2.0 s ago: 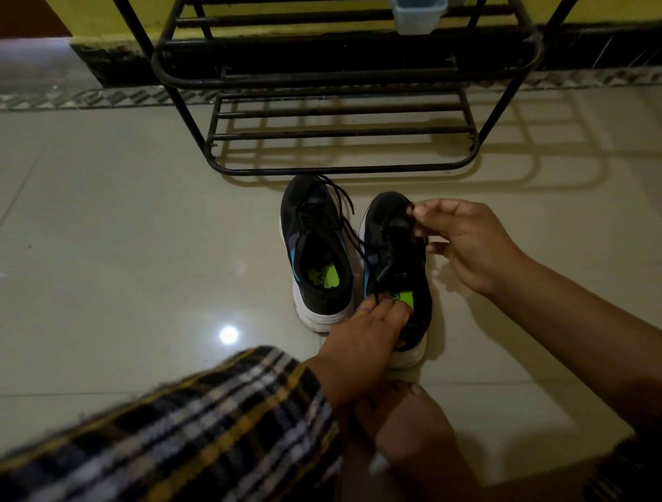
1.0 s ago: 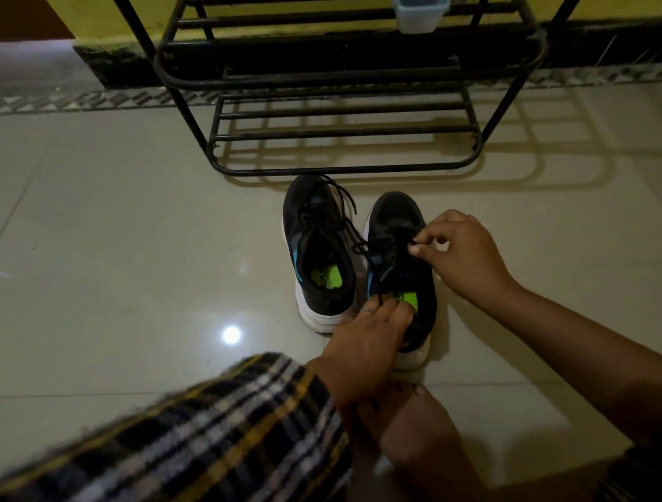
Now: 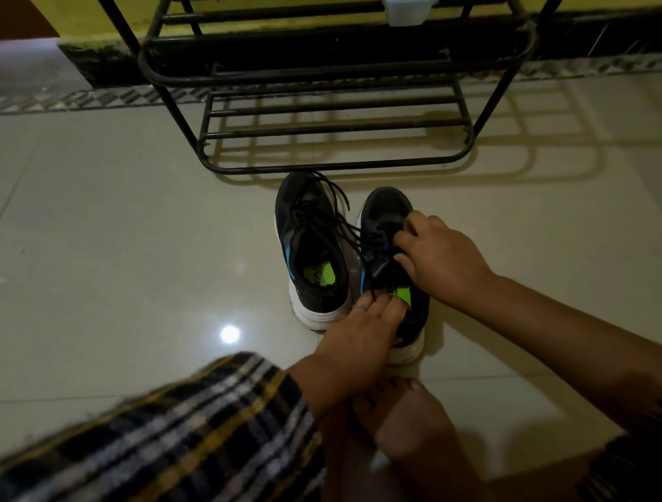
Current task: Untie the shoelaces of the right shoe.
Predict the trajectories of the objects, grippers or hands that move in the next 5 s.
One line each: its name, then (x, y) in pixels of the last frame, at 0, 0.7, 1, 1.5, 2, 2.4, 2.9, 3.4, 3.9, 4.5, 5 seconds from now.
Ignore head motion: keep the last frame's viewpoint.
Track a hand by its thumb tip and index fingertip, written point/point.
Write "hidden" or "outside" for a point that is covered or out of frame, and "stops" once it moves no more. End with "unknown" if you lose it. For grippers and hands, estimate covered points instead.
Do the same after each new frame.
black shoelace: (379, 241) (356, 237) (364, 237) (371, 240) (379, 235) (375, 236) (399, 238) (375, 242) (391, 240) (402, 243) (422, 242)
right hand: (397, 252)/(402, 238) (354, 236)/(339, 200) (401, 252)/(385, 218) (399, 256)/(385, 248) (410, 237)/(408, 229) (397, 218)/(401, 219) (460, 221)/(464, 232) (387, 231)/(385, 222) (411, 226)/(415, 240) (447, 247)/(456, 260) (370, 425)/(374, 423)

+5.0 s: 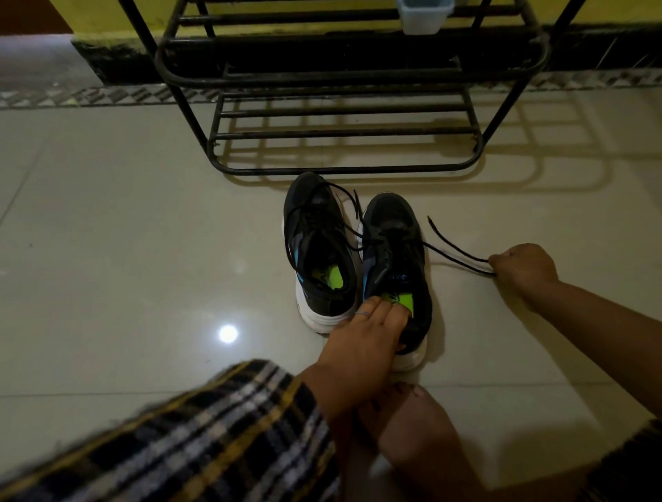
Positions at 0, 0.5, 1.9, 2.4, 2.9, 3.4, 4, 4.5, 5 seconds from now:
black shoelace: (429, 248) (387, 244) (387, 246) (390, 248) (393, 238) (382, 244) (395, 240) (387, 235) (381, 242)
right hand: (374, 430)/(377, 428) (394, 247)/(398, 224) (407, 264)/(395, 232) (414, 257)/(395, 247) (392, 220)/(385, 231) (401, 250)/(387, 231) (391, 225)/(397, 231) (385, 209)/(374, 197) (397, 245)/(393, 235)

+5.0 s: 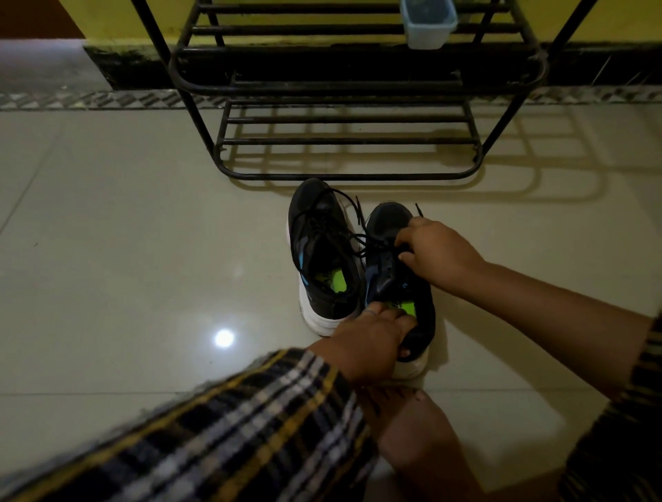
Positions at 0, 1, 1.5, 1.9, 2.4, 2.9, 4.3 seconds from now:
black shoelace: (384, 247) (387, 229) (388, 213) (379, 245) (381, 238) (364, 228) (420, 241)
right hand: (399, 250)/(395, 240) (408, 214)/(409, 219) (390, 170)/(387, 167) (405, 250)/(398, 237) (407, 228)/(408, 231) (386, 180)/(372, 167) (479, 219)/(479, 222)

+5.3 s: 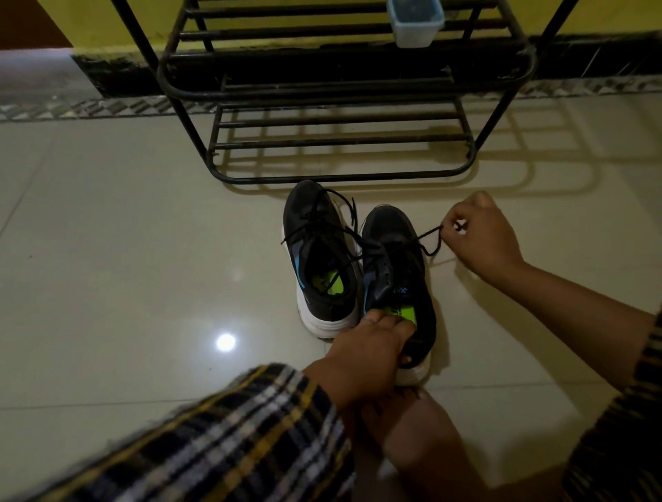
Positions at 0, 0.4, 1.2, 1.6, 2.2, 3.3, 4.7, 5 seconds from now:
black shoelace: (414, 242) (431, 246) (387, 250) (401, 246) (443, 266) (494, 241) (463, 273) (456, 273)
right hand: (446, 223)/(447, 226) (385, 408)/(383, 427) (391, 253)/(389, 249) (425, 232)/(418, 239) (389, 417)/(391, 430) (501, 185)/(503, 192) (396, 393)/(390, 382) (450, 215)/(451, 210)

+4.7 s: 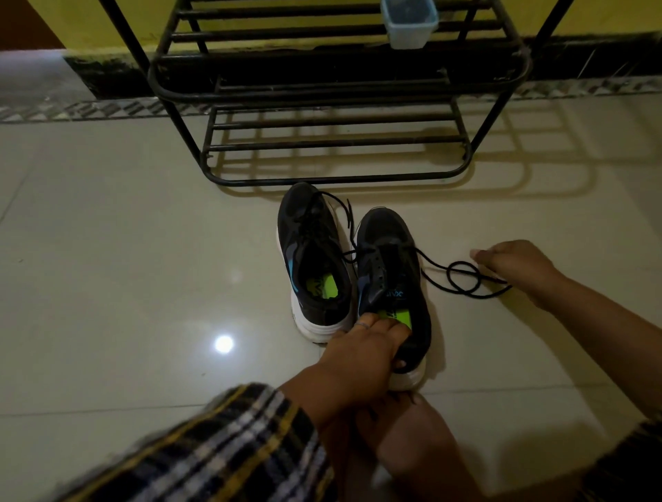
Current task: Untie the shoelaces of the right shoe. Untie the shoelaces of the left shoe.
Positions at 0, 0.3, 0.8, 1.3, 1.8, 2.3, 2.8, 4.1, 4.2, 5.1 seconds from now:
black sneaker with white sole: (393, 296) (393, 297) (395, 297) (395, 298) (395, 297) (394, 297) (395, 297) (404, 264) (403, 264) (400, 260)
black sneaker with white sole: (313, 263) (313, 263) (313, 263) (313, 263) (313, 263) (313, 263) (313, 263) (325, 280) (331, 287) (337, 296)
black shoelace: (459, 275) (451, 277) (487, 258) (456, 259) (443, 252) (456, 268) (479, 265) (506, 265) stops
black shoelace: (319, 223) (319, 223) (319, 223) (319, 223) (319, 223) (319, 223) (319, 223) (328, 243) (333, 250) (336, 258)
left hand: (398, 354)/(406, 327) (400, 355)/(406, 329) (399, 353)/(405, 333) (399, 355)/(407, 327) (400, 354)/(406, 328) (399, 353)/(408, 328) (402, 353)/(408, 328) (371, 341)/(368, 303) (365, 349)/(370, 316) (307, 284)/(310, 283)
right hand: (392, 398)/(385, 387) (446, 218)/(447, 213) (412, 245)/(414, 245) (453, 215)/(450, 221) (443, 195)/(445, 200) (468, 234)/(461, 227) (368, 445)/(368, 446) (406, 359)/(398, 363) (386, 425)/(379, 423) (352, 271)/(375, 292)

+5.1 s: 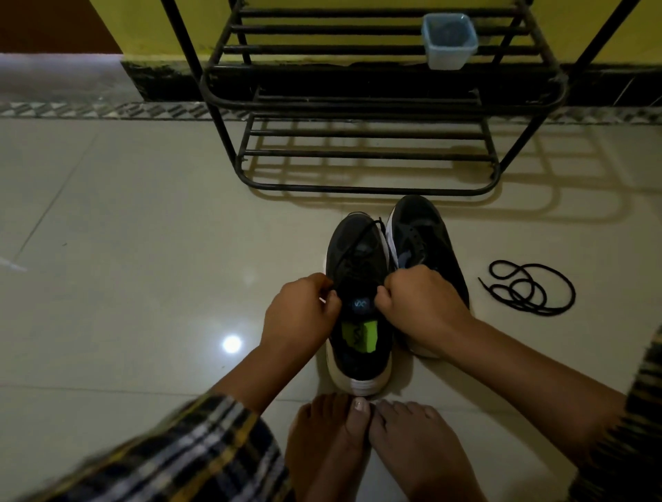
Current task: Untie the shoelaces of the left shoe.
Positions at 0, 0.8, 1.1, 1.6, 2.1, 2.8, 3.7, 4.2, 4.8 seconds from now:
black shoelace: (358, 266) (361, 263) (357, 264) (357, 267) (345, 269) (354, 267) (330, 252) (336, 253) (346, 265)
left hand: (332, 287)/(334, 287) (345, 293)/(346, 287) (335, 263)/(341, 264) (344, 282)/(342, 277) (296, 250)/(300, 254) (338, 247)/(340, 254) (270, 209)/(289, 216) (302, 223)/(311, 229) (308, 274)/(327, 253)
right hand: (376, 278)/(398, 301) (388, 329)/(365, 305) (392, 337)/(374, 319) (373, 353)/(368, 340) (377, 351)/(376, 361) (377, 352)/(375, 360) (380, 348)/(372, 361) stops

